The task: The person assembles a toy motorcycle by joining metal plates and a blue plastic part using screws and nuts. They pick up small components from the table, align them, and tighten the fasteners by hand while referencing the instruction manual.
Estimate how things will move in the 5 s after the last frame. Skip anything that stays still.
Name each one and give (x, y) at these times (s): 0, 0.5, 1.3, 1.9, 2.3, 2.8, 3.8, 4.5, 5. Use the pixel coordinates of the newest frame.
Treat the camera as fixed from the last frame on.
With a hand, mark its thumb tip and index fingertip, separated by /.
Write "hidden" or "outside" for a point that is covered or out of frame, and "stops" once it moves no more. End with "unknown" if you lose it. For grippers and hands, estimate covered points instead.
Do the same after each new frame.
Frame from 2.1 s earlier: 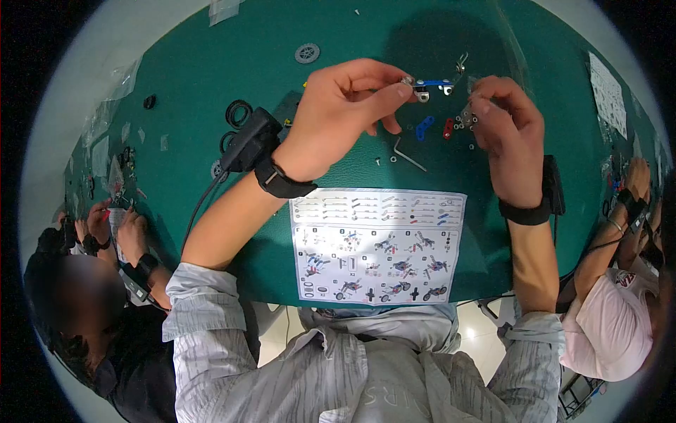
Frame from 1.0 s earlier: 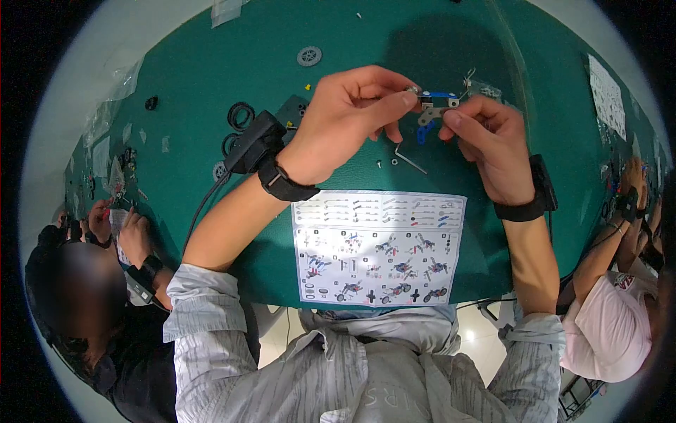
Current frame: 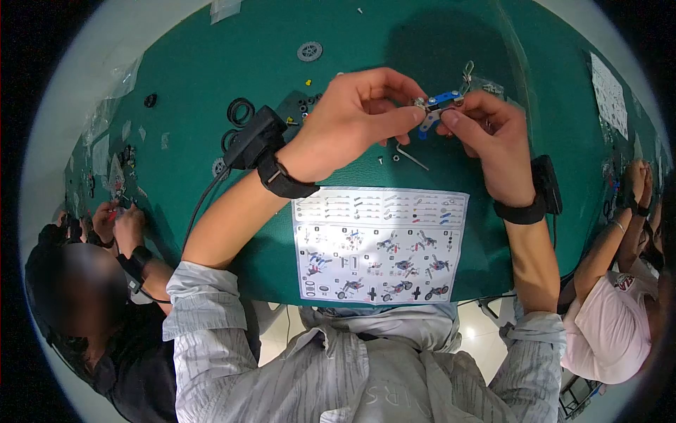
left hand: (417, 113)/(423, 101) (418, 120)/(428, 106) (417, 126)/(427, 108) (419, 127)/(427, 109) (423, 128)/(431, 112) (420, 124)/(429, 112) stops
right hand: (447, 117)/(445, 116) (445, 121)/(440, 119) (447, 118)/(437, 128) (447, 115)/(434, 125) (445, 118)/(436, 124) (443, 119)/(436, 125) (442, 119)/(436, 124) (460, 106)/(450, 115) (434, 125)/(435, 124)

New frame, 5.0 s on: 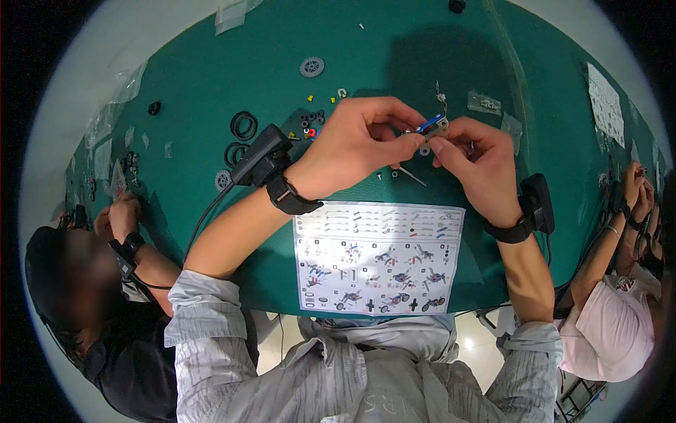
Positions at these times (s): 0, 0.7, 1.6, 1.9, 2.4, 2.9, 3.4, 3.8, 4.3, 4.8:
small red plate: hidden hidden hidden (447, 143) (447, 143) (447, 143) (437, 147) (433, 154) hidden hidden
right hand: (430, 143)/(431, 142) (431, 145)/(433, 144) (434, 146)/(436, 142) (487, 111)/(483, 108) (454, 151)/(456, 139) (454, 155)/(457, 152) (456, 156)/(453, 148) (446, 161)/(449, 154) (448, 152)/(453, 145) (446, 154)/(450, 143)

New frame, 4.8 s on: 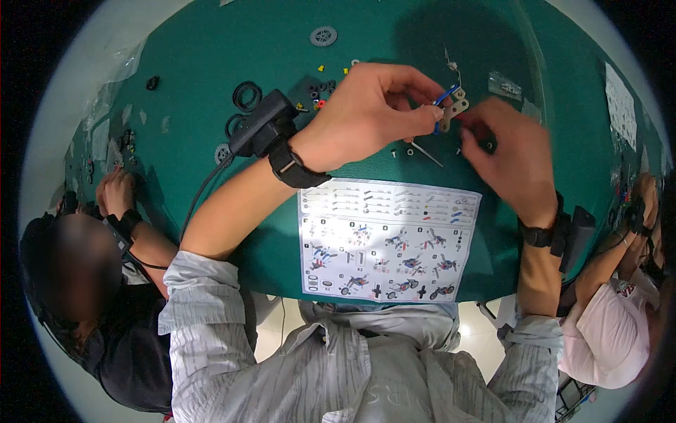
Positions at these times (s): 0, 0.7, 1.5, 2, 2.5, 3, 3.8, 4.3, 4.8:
small silver screw: (458, 151) hidden hidden hidden (445, 133) (445, 128) (445, 124) (443, 127) (453, 126)
right hand: (466, 134)/(471, 123) (472, 148)/(476, 139) (467, 151)/(470, 143) (466, 143)/(464, 131) (460, 147)/(461, 137) (457, 139)/(461, 131) (454, 133)/(457, 124) (453, 133)/(459, 124) (458, 137)/(465, 127)

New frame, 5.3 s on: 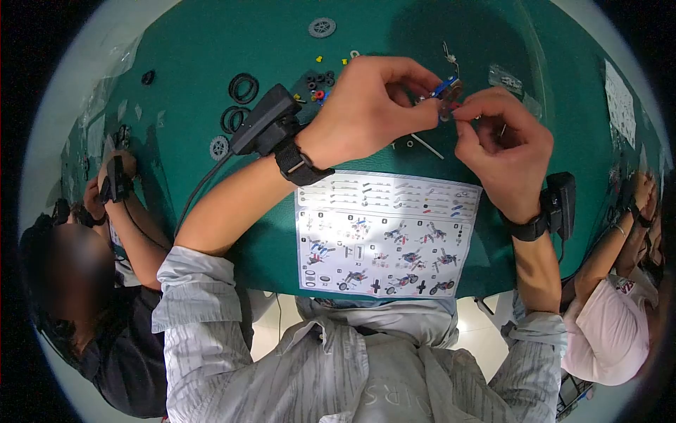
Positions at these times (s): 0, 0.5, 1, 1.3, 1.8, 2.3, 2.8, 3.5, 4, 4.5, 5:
left hand: (430, 108)/(435, 91) (434, 112)/(437, 92) (432, 111)/(436, 92) (434, 113)/(437, 94) (434, 114)/(439, 95) (435, 117)/(441, 97) (437, 117)/(442, 97) (439, 120)/(443, 99) (439, 121)/(443, 100) (438, 116)/(442, 98) (437, 112)/(441, 96)

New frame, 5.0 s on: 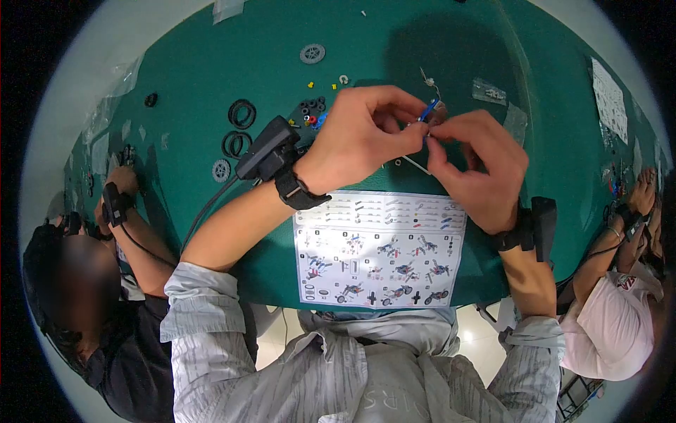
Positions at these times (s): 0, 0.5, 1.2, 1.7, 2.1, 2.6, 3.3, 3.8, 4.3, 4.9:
left hand: (419, 131)/(424, 116) (421, 132)/(425, 113) (419, 131)/(423, 107) (417, 127)/(419, 102) (419, 127)/(419, 104) (421, 126)/(421, 105) (417, 125)/(418, 109) (425, 130)/(425, 106) (427, 131)/(427, 109) (429, 131)/(421, 101)
right hand: (436, 145)/(442, 131) (438, 144)/(443, 129) (440, 137)/(447, 131) (438, 134)/(447, 126) (437, 132)/(445, 124) (438, 131)/(449, 123) (436, 136)/(450, 128) (442, 133)/(452, 124) stops

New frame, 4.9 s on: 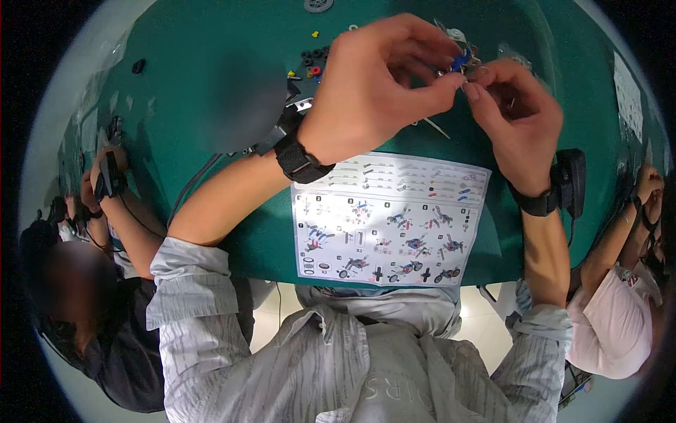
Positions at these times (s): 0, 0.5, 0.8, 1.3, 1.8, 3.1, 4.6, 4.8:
metal assembly with blue strip: (461, 60) (466, 58) (463, 59) (452, 48) (457, 60) (450, 34) (452, 37) (453, 47)
angled silver plate: (470, 74) (473, 71) (469, 72) (464, 68) (467, 80) (458, 60) (467, 77) (469, 88)
left hand: (459, 85)/(450, 52) (452, 88)/(450, 53) (451, 90)/(450, 51) (441, 72)/(454, 51) (447, 89)/(454, 67) (443, 55)/(459, 36) (458, 70)/(454, 51) (465, 86)/(462, 62)
right hand: (466, 88)/(471, 80) (466, 89)/(472, 84) (463, 93)/(472, 87) (503, 73)/(509, 62) (477, 96)/(487, 74) (501, 80)/(500, 69) (460, 109)/(469, 104) (460, 109)/(470, 102)

